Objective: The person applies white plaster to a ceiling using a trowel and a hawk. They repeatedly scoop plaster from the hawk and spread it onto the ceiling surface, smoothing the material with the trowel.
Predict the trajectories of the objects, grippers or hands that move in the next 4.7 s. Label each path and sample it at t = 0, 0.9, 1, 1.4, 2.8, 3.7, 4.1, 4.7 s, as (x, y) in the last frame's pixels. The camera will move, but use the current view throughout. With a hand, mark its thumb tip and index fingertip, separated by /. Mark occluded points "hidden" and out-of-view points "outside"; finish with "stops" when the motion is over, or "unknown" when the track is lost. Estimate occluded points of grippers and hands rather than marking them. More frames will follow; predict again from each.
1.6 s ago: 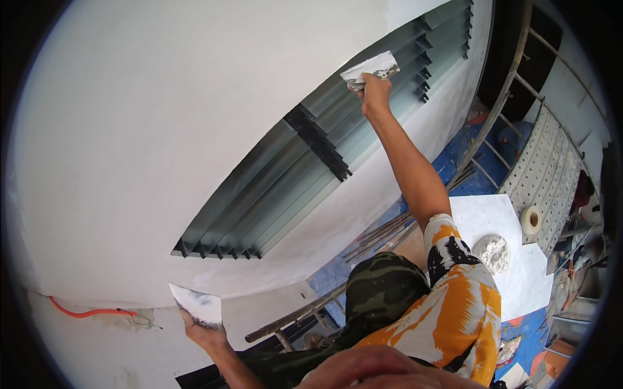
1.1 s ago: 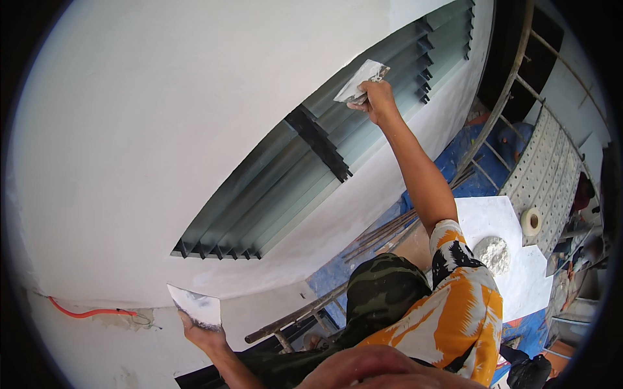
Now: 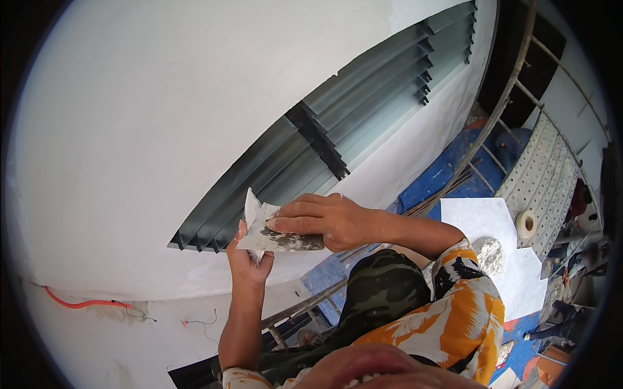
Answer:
wide metal plaster scraper blade: (253, 211) (254, 225) (256, 219) (277, 209) (260, 157) (281, 193) (254, 178) (278, 191)
metal plaster scraper blade: (277, 231) (401, 64) (406, 74) (403, 49) (323, 167) (293, 255) (458, 292) (470, 288)
left hand: (233, 225)/(242, 219) (232, 217)/(243, 209) (234, 211)/(246, 203) (251, 197)/(263, 191) (243, 191)/(237, 163) (262, 191)/(288, 187) (232, 170)/(246, 165) (254, 178)/(270, 170)
right hand: (310, 214)/(285, 200) (406, 66)/(402, 64) (411, 76)/(406, 72) (404, 59)/(404, 51) (337, 155)/(325, 153) (314, 265)/(275, 256) (450, 307)/(467, 297) (468, 298)/(472, 296)

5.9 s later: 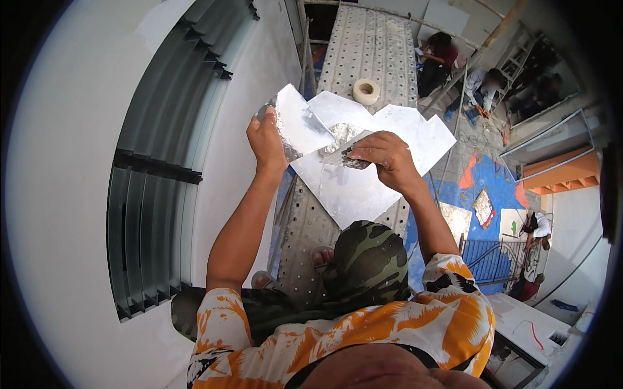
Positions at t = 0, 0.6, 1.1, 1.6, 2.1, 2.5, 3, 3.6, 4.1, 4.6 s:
wide metal plaster scraper blade: (297, 123) (301, 142) (266, 139) (290, 140) (352, 162) (381, 164) (395, 162) (385, 158) (382, 164) (406, 170)
metal plaster scraper blade: (348, 153) (337, 152) (361, 146) (378, 178) (376, 178) (375, 188) (394, 183) (400, 155) (427, 152) (433, 156)
left hand: (272, 110)/(280, 108) (285, 120)/(291, 122) (240, 124)/(248, 121) (265, 132)/(269, 122) (352, 162)/(358, 165) (390, 209)/(396, 198) (394, 176)/(395, 180) (400, 161)/(393, 164) (381, 144)/(377, 152) (413, 149)/(406, 155)
right hand: (373, 153)/(354, 149) (366, 156)/(351, 143) (376, 159)/(368, 149) (385, 174)/(380, 168) (380, 195)/(382, 180) (377, 204)/(380, 190) (389, 193)/(399, 181) (410, 165)/(413, 151) (437, 154)/(434, 154) (439, 154)/(437, 157)

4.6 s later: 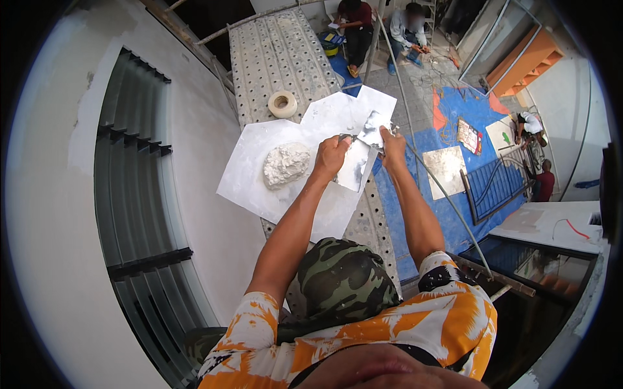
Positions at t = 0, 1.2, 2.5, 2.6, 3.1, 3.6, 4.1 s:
wide metal plaster scraper blade: (352, 163) (311, 144) (229, 81) (247, 76) (268, 67) (221, 113) (309, 217)
metal plaster scraper blade: (377, 130) (359, 153) (343, 205) (356, 218) (378, 238) (356, 221) (357, 196)
left hand: (348, 139)/(345, 148) (290, 140)/(303, 141) (204, 91)/(212, 81) (225, 87)/(233, 77) (249, 76)/(256, 66) (200, 122)/(206, 112) (291, 223)/(292, 219)
right hand: (382, 126)/(382, 129) (369, 151)/(369, 145) (347, 196)/(346, 194) (357, 211)/(359, 208) (381, 231)/(382, 227) (362, 215)/(359, 212) (363, 199)/(363, 197)

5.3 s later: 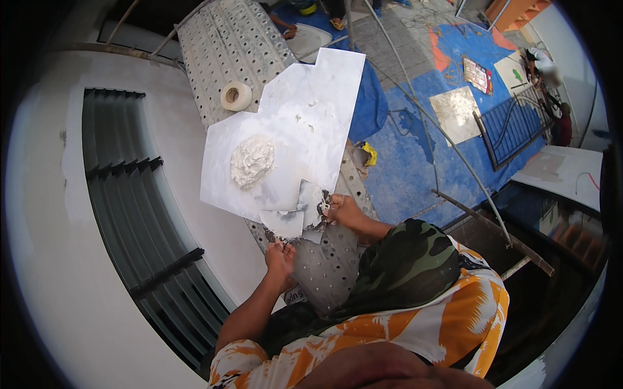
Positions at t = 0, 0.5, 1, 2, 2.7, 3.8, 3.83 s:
wide metal plaster scraper blade: (282, 225) (283, 211) (263, 195) (145, 271) (153, 283) (152, 289) (152, 290)
metal plaster scraper blade: (313, 205) (351, 170) (342, 164) (343, 187) (326, 204) (305, 118) (304, 111)
left hand: (281, 243)/(279, 241) (278, 222)/(277, 220) (253, 208)/(253, 208) (141, 290)/(139, 277) (148, 306)/(145, 291) (150, 311)/(146, 299) (150, 312)/(145, 300)
right hand: (323, 212)/(322, 208) (363, 164)/(357, 167) (353, 167)/(351, 162) (346, 202)/(342, 186) (327, 210)/(318, 198) (317, 126)/(315, 118) (316, 117)/(316, 110)

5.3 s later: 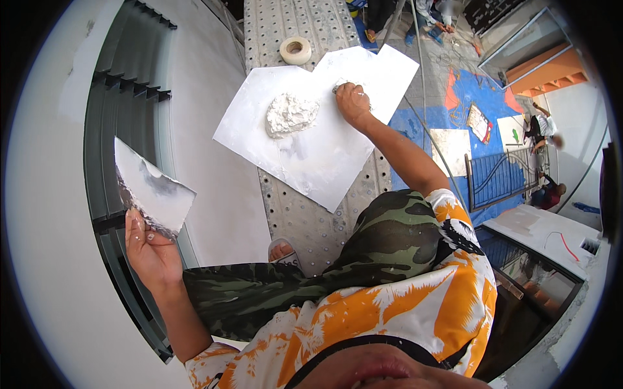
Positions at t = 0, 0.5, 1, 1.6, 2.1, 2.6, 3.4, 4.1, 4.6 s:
wide metal plaster scraper blade: (152, 192) (291, 147) (348, 109) (344, 92) (332, 117) (352, 131) (348, 122) (349, 138) (350, 126)
metal plaster scraper blade: (340, 88) (380, 80) (372, 101) (380, 83) (398, 120) (402, 154) (370, 145) (364, 121) (359, 155)
left hand: (131, 216)/(135, 200) (274, 137)/(279, 139) (345, 92)/(347, 97) (344, 96)/(350, 99) (323, 124)/(329, 124) (342, 130)/(337, 124) (363, 180)/(359, 172) (374, 190)/(357, 158) (371, 188)/(359, 181)
right hand: (346, 98)/(347, 92) (391, 73)/(389, 79) (377, 95)/(376, 101) (379, 94)/(387, 81) (407, 124)/(406, 116) (408, 158)/(403, 155) (375, 149)/(372, 148) (370, 126)/(371, 123) (363, 152)/(362, 157)

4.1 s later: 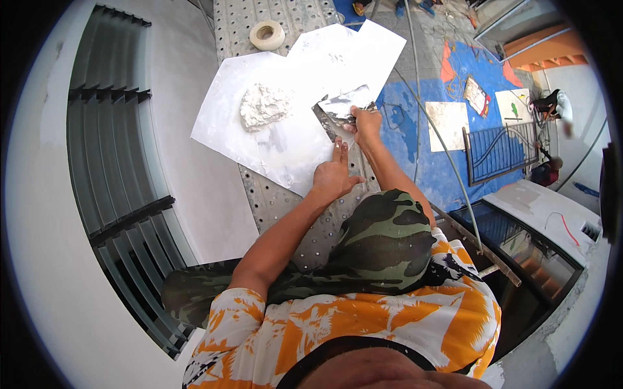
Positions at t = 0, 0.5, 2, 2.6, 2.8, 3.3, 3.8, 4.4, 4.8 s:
wide metal plaster scraper blade: (332, 124) (332, 112) (332, 121) (329, 122) (330, 123) (338, 120) (336, 115) (340, 115) (342, 119)
metal plaster scraper blade: (347, 105) (343, 142) (337, 92) (333, 95) (335, 105) (318, 81) (314, 37) (325, 42) (356, 66)
left hand: (361, 178)/(341, 144) (357, 177)/(345, 168) (360, 179)/(341, 146) (359, 178)/(342, 143) (360, 179)/(342, 145) (365, 176)/(343, 144) (354, 172)/(340, 148) (330, 122)/(315, 98) (333, 116)/(317, 102)
right hand: (354, 110)/(355, 106) (347, 138)/(346, 143) (344, 94)/(343, 98) (339, 99)/(342, 111) (344, 95)/(343, 99) (328, 77)/(332, 72) (328, 34)/(324, 34) (340, 38)/(334, 38) (364, 63)/(362, 57)

